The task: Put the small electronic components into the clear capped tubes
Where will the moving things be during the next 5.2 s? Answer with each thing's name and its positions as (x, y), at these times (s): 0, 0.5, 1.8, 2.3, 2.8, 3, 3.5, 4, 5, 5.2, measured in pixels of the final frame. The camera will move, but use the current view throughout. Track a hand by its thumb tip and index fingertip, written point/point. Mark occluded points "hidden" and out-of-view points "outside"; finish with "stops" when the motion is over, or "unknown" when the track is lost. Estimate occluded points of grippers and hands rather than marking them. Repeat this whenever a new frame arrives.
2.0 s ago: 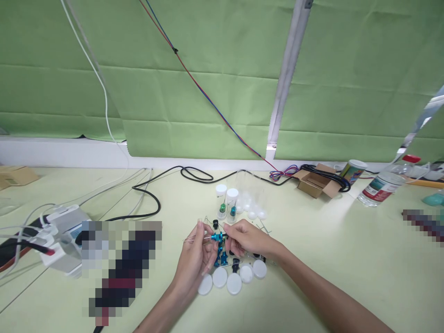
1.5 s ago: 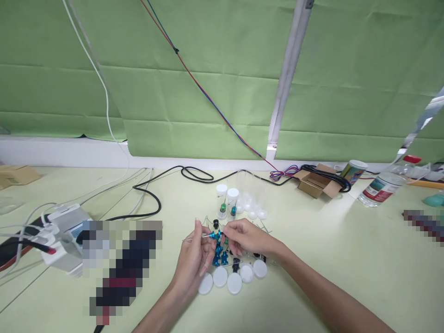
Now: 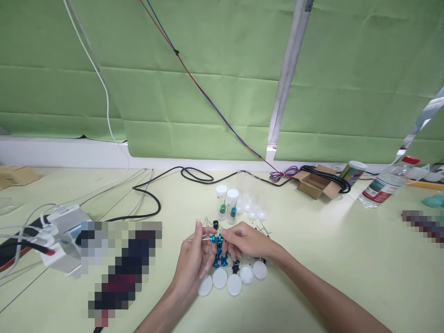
right hand: (221, 230)/(226, 256) (221, 231)/(225, 245) (220, 231)/(228, 254) (222, 226)/(228, 254) (220, 241)/(221, 241) (219, 241)/(226, 249) (222, 225)/(228, 251) (220, 244)/(226, 240) (220, 244)/(226, 241) (220, 237)/(228, 248)

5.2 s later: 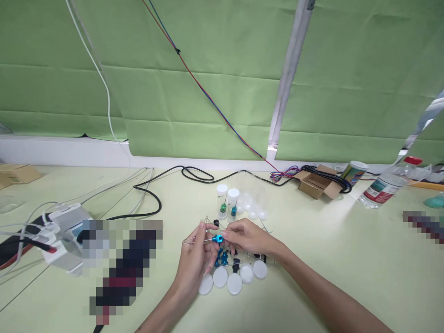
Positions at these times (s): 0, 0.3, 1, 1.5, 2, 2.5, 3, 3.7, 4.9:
right hand: (221, 236)/(229, 247) (222, 231)/(226, 247) (222, 229)/(227, 251) (221, 246)/(221, 241) (221, 231)/(226, 254) (220, 244)/(225, 246) (220, 239)/(225, 248) (220, 238)/(227, 254) (220, 244)/(224, 243)

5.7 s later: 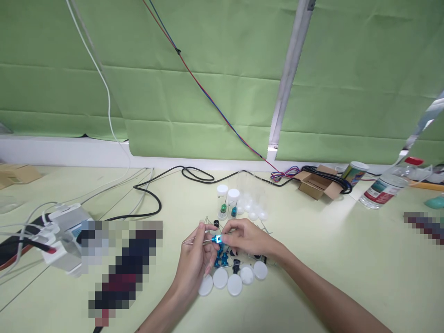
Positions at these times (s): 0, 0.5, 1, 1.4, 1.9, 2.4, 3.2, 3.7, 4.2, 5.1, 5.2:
right hand: (221, 239)/(225, 242) (221, 238)/(227, 252) (220, 247)/(223, 241) (221, 237)/(228, 252) (220, 247)/(222, 242) (222, 232)/(226, 250) (222, 233)/(227, 251) (220, 245)/(222, 243) (220, 244)/(222, 242) (220, 246)/(223, 248) (220, 242)/(226, 252)

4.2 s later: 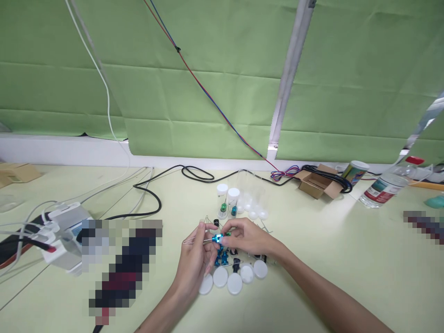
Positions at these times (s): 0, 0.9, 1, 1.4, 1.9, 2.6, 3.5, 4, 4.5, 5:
blue component with long metal lead: (217, 238) (218, 238) (217, 238) (217, 238) (217, 239) (217, 240) (217, 240) (217, 240) (217, 241) (227, 247)
left hand: (205, 221)/(216, 228) (206, 222)/(216, 229) (205, 221)/(216, 229) (206, 221)/(216, 228) (209, 222)/(216, 228) (209, 222)/(217, 228) (210, 223)/(218, 227) (210, 223)/(218, 227) (210, 223)/(218, 228) (220, 229)/(229, 230)
right hand: (220, 243)/(222, 241) (220, 245)/(223, 247) (220, 241)/(226, 251) (220, 244)/(219, 243) (220, 238)/(226, 253) (220, 239)/(227, 252) (220, 240)/(223, 244) (220, 239)/(224, 249) (220, 243)/(225, 249) (227, 255)/(225, 246)

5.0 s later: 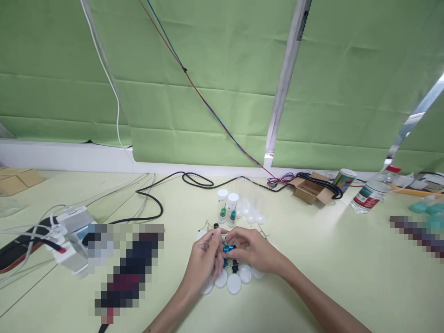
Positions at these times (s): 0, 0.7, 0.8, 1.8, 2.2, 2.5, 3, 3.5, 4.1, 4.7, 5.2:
blue component with long metal lead: (228, 248) (239, 235) (245, 230) (254, 223) (254, 223) (253, 227) (255, 226) (261, 225) (264, 223) (258, 229) (254, 230)
clear plastic tube: hidden hidden hidden hidden hidden hidden hidden hidden (254, 214) (234, 225) (216, 240)
left hand: (222, 231)/(229, 232) (229, 241)/(223, 222) (229, 241)/(225, 226) (229, 243)/(232, 229) (230, 244)/(235, 239) (241, 251)/(244, 253) (251, 215)/(253, 213) (258, 200)/(263, 198) (262, 205)/(259, 206) (227, 219)/(227, 216) (223, 230)/(223, 215)
right hand: (227, 255)/(226, 246) (240, 239)/(236, 238) (246, 234)/(243, 231) (257, 226)/(255, 219) (256, 228)/(255, 217) (256, 230)/(257, 211) (255, 230)/(264, 207) (261, 229)/(273, 209) (265, 227)/(278, 207) (259, 231)/(260, 216) (255, 233)/(261, 216)

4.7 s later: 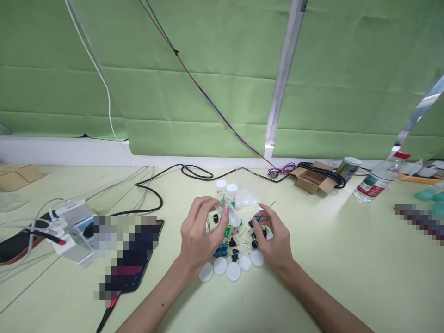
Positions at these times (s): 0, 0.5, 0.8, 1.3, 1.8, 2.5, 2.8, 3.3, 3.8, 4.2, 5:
blue component with long metal lead: (257, 219) (253, 221) (253, 222) (250, 226) (247, 230) (239, 225) (238, 225) (238, 227) (239, 228) (238, 231) (238, 234)
clear plastic tube: (231, 216) (213, 231) (223, 230) hidden hidden hidden hidden hidden hidden hidden hidden
left hand: (224, 210)/(224, 207) (221, 222)/(220, 206) (228, 228)/(235, 211) (242, 241)/(246, 226) (242, 241)/(248, 227) (237, 235)/(241, 226) (235, 233)/(239, 225) (236, 234)/(240, 227) (237, 236)/(241, 228) (240, 239)/(242, 224) (240, 243)/(245, 229)
right hand: (257, 222)/(259, 206) (253, 224)/(260, 206) (254, 225)/(259, 210) (251, 229)/(257, 217) (248, 232)/(253, 220) (254, 232)/(250, 222) (267, 221)/(267, 212) (261, 216)/(254, 209) (259, 219)/(256, 220) (255, 222)/(253, 223) (248, 229)/(249, 233)

